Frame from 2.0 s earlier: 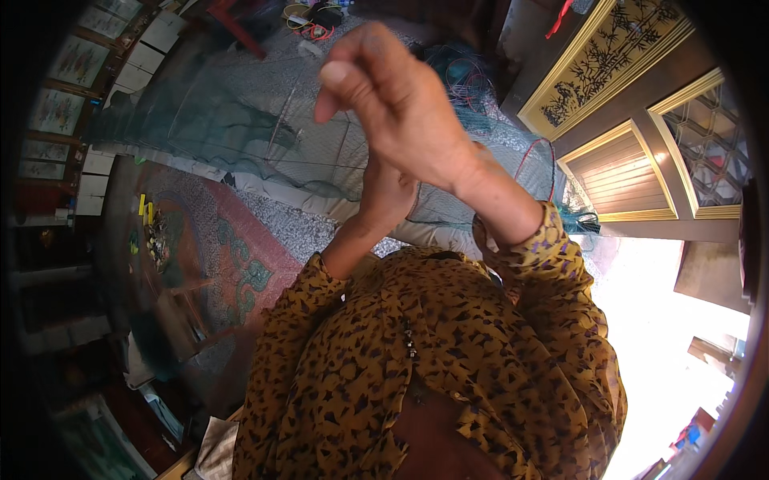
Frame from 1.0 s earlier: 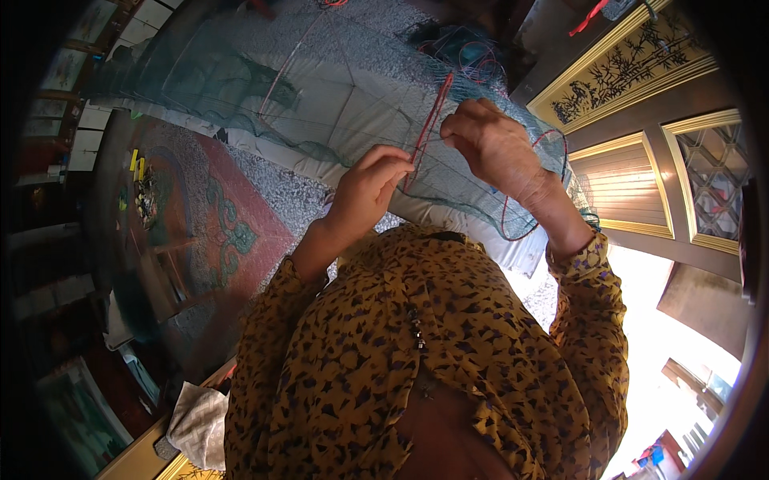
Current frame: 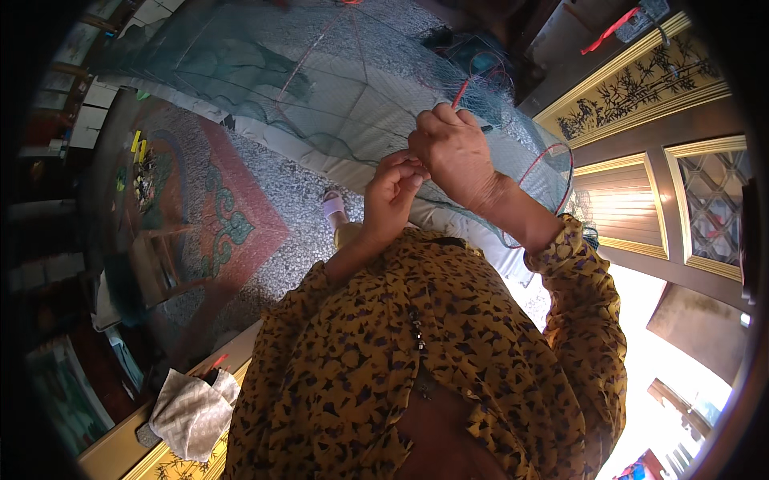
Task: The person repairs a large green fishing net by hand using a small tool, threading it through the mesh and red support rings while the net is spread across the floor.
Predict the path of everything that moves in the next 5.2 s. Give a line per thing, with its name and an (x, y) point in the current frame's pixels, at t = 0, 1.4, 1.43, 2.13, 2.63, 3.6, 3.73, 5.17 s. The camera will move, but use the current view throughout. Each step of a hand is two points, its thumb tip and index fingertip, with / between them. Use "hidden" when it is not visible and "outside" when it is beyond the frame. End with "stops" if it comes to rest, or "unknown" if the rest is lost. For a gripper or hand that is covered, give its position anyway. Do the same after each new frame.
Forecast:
long green fishing net with red rings: (330, 82) (329, 99) (330, 98) (306, 88) (320, 95) (361, 94) (363, 92) (348, 82)
small netting needle with green twine: hidden (610, 182) (618, 183) (569, 131) (539, 111) (497, 87) (485, 81) hidden
left hand: (417, 177)/(421, 173) (350, 156)/(364, 163) (349, 155)/(363, 163) (360, 121)/(368, 137) (484, 106)/(494, 100) (448, 102)/(451, 101) (449, 96)/(452, 95) (440, 76)/(443, 77)
right hand: (423, 165)/(418, 150) (710, 117)/(676, 58) (713, 121)/(682, 66) (589, 62)/(579, 60) (490, 109)/(486, 94) (504, 95)/(501, 90) (498, 90)/(495, 86) (445, 92)/(444, 92)

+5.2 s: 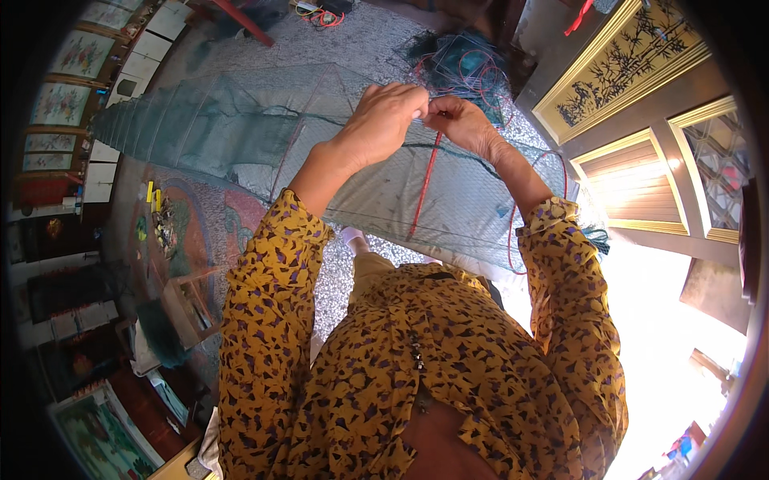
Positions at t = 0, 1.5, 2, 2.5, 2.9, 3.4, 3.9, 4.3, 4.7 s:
long green fishing net with red rings: (324, 134) (336, 148) (332, 149) stops
small netting needle with green twine: hidden hidden (475, 128) (442, 135) (431, 129) (432, 136) (444, 121) (462, 101) (484, 75)
left hand: (412, 112)/(415, 112) (447, 123)/(454, 118) (424, 154)/(426, 156) (415, 152)/(422, 152) (406, 158)/(413, 162) (403, 147)/(409, 152) (407, 158)/(411, 149) (444, 141)/(447, 114) (416, 157)/(421, 156)

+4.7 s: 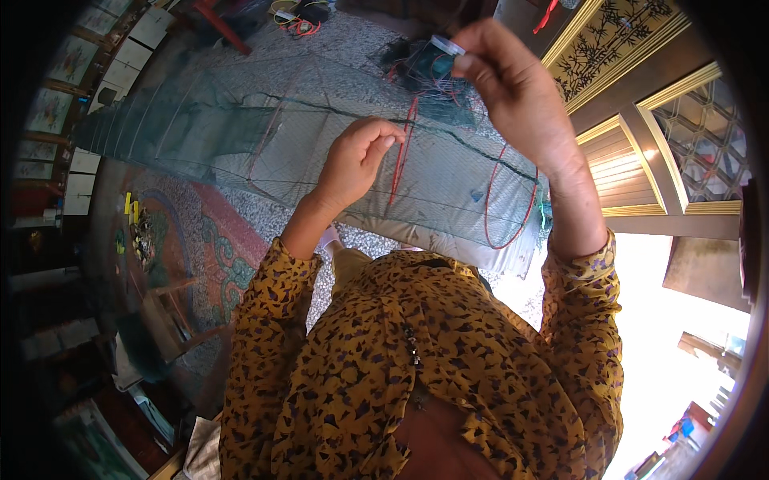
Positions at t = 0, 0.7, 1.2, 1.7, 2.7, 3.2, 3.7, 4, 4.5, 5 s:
long green fishing net with red rings: (308, 132) (306, 134) (305, 132) (298, 127) (301, 140) (303, 142) (300, 141) (298, 141) (290, 140) (290, 140)
small netting needle with green twine: (449, 47) (410, 137) (402, 150) (386, 139) (484, 107) (539, 96) (418, 175) (390, 176) (379, 178) (379, 186)
left hand: (390, 138)/(395, 138) (385, 162)/(392, 161) (362, 163)/(366, 162) (386, 168)/(392, 168) (412, 163)/(418, 134) (381, 178)/(387, 177) (383, 199)/(388, 199) (381, 197)/(387, 195) (368, 206)/(375, 204) (377, 204)/(383, 205)
right hand: (459, 63)/(456, 62) (405, 142)/(404, 131) (398, 149)/(391, 146) (394, 151)/(390, 139) outside (536, 100)/(535, 97) (428, 175)/(423, 171) (399, 179)/(393, 168) (391, 180)/(384, 172) (390, 181)/(385, 175)

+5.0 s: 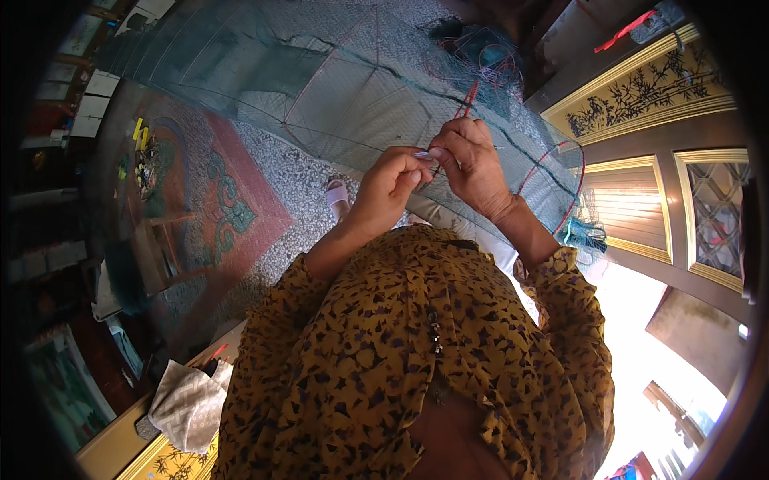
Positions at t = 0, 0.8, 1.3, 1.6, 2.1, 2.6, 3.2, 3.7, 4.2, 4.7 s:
long green fishing net with red rings: (342, 84) (343, 85) (341, 87) (348, 90) (344, 92) (347, 91) (349, 80) (357, 84) (342, 73) (324, 72)
small netting needle with green twine: (427, 156) (453, 134) (508, 93) (488, 135) (475, 162) (452, 161) (576, 206) (713, 294) (695, 240) (678, 207)
left hand: (419, 173)/(425, 176) (423, 185)/(427, 178) (437, 164)/(425, 126) (464, 168)/(473, 143) (417, 201)/(425, 197) (425, 185)/(431, 183) (410, 181)/(414, 171) (371, 167)/(378, 171) (359, 128)/(370, 139) (382, 95)/(392, 107)
right hand: (439, 154)/(437, 146) (429, 169)/(424, 158) (618, 8)/(577, 13) unknown

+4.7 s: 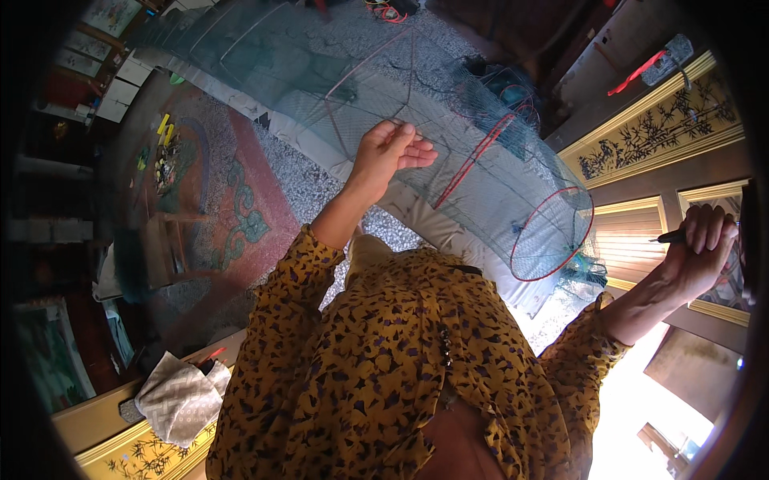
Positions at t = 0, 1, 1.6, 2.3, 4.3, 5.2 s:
long green fishing net with red rings: (367, 96) (403, 92) (392, 94) (386, 92) (380, 91) (394, 91)
small netting needle with green twine: (673, 236) (541, 119) (510, 136) hidden hidden (589, 137)
left hand: (416, 124)/(423, 136) (492, 124)/(491, 129) (477, 126)/(480, 133) (484, 136)/(484, 115) (462, 151)/(462, 150) (472, 139)/(471, 144)
right hand: (731, 224)/(719, 244) (538, 127)/(536, 122) (502, 133)/(504, 124) (489, 25)/(486, 29) (469, 131)/(474, 126) (594, 141)/(594, 129)

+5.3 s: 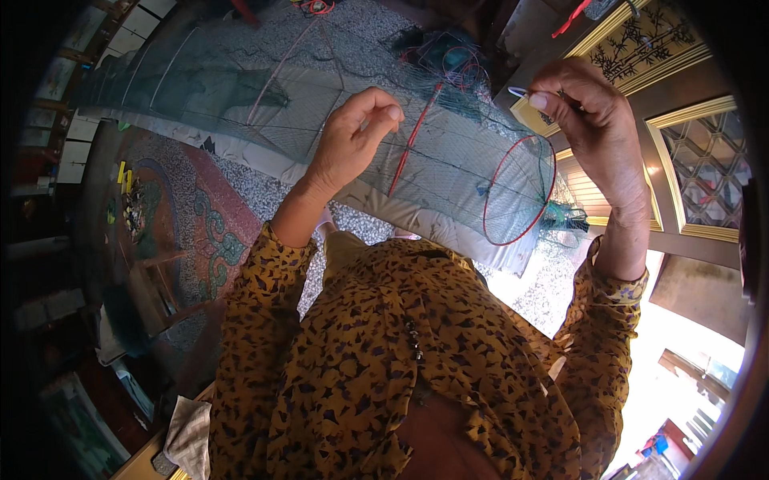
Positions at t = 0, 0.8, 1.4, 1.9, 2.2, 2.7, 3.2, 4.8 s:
small netting needle with green twine: (529, 95) (443, 124) (453, 89) (470, 28) (455, 78) (441, 123) (432, 129) hidden
left hand: (400, 115)/(401, 119) (391, 145)/(400, 142) (397, 147)/(404, 148) (414, 135)/(413, 110) (430, 140)/(441, 114) (399, 170)/(405, 168) (397, 165)/(403, 163) (407, 118)/(416, 121)
right hand: (537, 92)/(537, 81) (454, 129)/(450, 122) (400, 129)/(403, 119) outside unknown

